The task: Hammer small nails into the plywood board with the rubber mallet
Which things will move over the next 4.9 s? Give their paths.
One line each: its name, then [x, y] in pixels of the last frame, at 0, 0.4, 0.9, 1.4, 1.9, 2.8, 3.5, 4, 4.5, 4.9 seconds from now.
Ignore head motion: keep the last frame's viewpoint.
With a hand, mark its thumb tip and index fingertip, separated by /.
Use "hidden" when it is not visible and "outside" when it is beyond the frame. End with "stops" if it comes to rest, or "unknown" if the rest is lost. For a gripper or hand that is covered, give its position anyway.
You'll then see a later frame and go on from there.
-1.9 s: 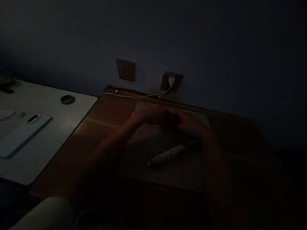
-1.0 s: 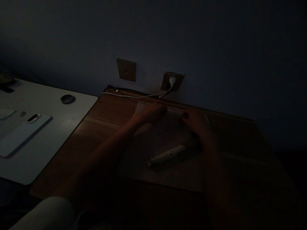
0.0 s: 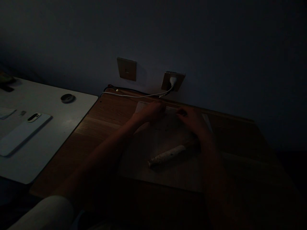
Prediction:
plywood board: [168, 144] [168, 144] [168, 144] [168, 144] [168, 144] [168, 144] [168, 144] [168, 144] [170, 145] [142, 143]
left hand: [161, 113]/[163, 113] [160, 114]/[165, 113] [163, 113]/[169, 112] [166, 113]/[169, 114] [163, 120]/[166, 122] [164, 122]/[169, 123] [168, 112]/[170, 112] [128, 178]/[134, 151] [125, 154]/[129, 143] [86, 145]/[88, 144]
right hand: [178, 115]/[174, 114] [177, 116]/[172, 114] [179, 118]/[171, 114] [178, 116]/[172, 111] [180, 121]/[176, 120] [177, 125]/[171, 123] [183, 118]/[182, 118] [227, 121]/[230, 117] [218, 154]/[220, 153] [191, 156]/[191, 150]

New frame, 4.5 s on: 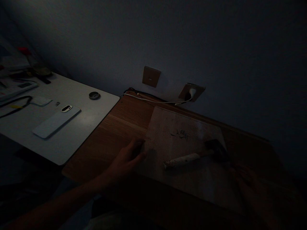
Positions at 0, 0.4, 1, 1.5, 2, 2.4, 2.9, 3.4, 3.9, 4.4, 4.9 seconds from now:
plywood board: [186, 151] [162, 145] [137, 136] [157, 145] [179, 157] [178, 153] stops
rubber mallet with taped handle: [199, 155] [199, 155] [199, 155] [199, 155] [199, 155] [199, 155] [190, 165] [190, 160] [193, 148] [148, 113] [145, 111]
left hand: [146, 152]/[147, 143] [114, 138]/[113, 138] [91, 125]/[87, 124] [110, 139]/[110, 137] [129, 152]/[134, 148] [143, 171]/[152, 165] [169, 172]/[172, 164] [171, 169]/[173, 163] [164, 156]/[171, 148] [141, 119]/[132, 128] [138, 118]/[130, 128]
right hand: [231, 166]/[232, 167] [205, 164]/[204, 159] [174, 154]/[174, 149] [200, 161]/[199, 159] unknown

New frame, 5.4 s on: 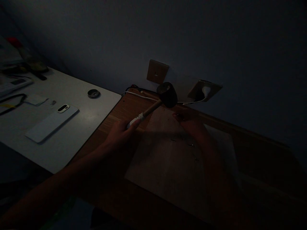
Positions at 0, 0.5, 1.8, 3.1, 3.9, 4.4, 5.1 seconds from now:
rubber mallet with taped handle: [148, 112] [147, 113] [149, 113] [151, 116] [150, 119] [148, 114] [149, 116]
small metal nail: [174, 139] [174, 139] [174, 139] [174, 139] [174, 139] [171, 140] [177, 118]
right hand: [173, 116]/[172, 117] [173, 118]/[169, 119] [172, 120]/[168, 119] [169, 122]/[170, 120] [179, 128]/[180, 121] [172, 140]/[168, 132] [176, 120]/[175, 114]

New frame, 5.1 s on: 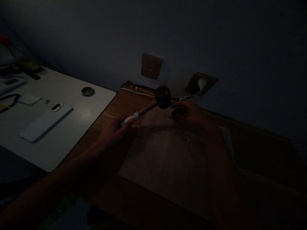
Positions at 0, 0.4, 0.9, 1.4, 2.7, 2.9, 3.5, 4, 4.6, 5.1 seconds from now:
rubber mallet with taped handle: [143, 112] [144, 113] [144, 113] [144, 113] [155, 120] [154, 119] [147, 112] [150, 114] stops
small metal nail: hidden hidden hidden hidden hidden hidden [177, 128] [178, 117] stops
left hand: [133, 119]/[127, 127] [134, 121]/[127, 129] [134, 121]/[127, 128] [134, 121]/[127, 129] [145, 126]/[133, 133] [145, 126]/[135, 134] [140, 121]/[136, 129] [140, 123]/[136, 130] [140, 124]/[135, 132] [141, 123]/[135, 133]
right hand: [172, 116]/[171, 109] [172, 117]/[170, 110] [172, 117]/[170, 114] [173, 116]/[169, 115] [185, 112]/[183, 102] [188, 111]/[187, 102] [182, 131]/[176, 130] [178, 120]/[177, 118] [178, 120]/[175, 120] [176, 120]/[173, 120]

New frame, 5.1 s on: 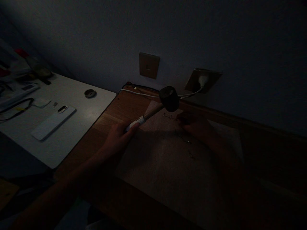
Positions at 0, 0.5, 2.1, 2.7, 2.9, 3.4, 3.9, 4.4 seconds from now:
rubber mallet with taped handle: [149, 115] [149, 116] [159, 123] [154, 117] stops
left hand: [138, 124]/[133, 134] [138, 124]/[133, 134] [148, 130]/[137, 136] [144, 127]/[138, 135] stops

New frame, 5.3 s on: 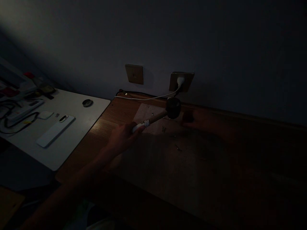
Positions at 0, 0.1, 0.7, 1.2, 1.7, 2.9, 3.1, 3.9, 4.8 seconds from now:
small metal nail: [174, 135] [174, 135] [171, 129] [166, 128] [180, 117] [177, 118] [177, 119] hidden [177, 121]
left hand: [144, 127]/[135, 135] [144, 128]/[135, 136] [139, 126]/[135, 135] [139, 127]/[134, 136] [140, 127]/[135, 136] [140, 127]/[135, 136] [140, 127]/[135, 136] [143, 128]/[136, 136] [148, 127]/[142, 136]
right hand: [179, 126]/[184, 125] [177, 131]/[182, 130] [177, 130]/[174, 129] [167, 130]/[165, 129] [181, 121]/[179, 120] [177, 122]/[177, 123] [178, 122]/[177, 124] [182, 123]/[181, 115] [194, 120]/[197, 119]

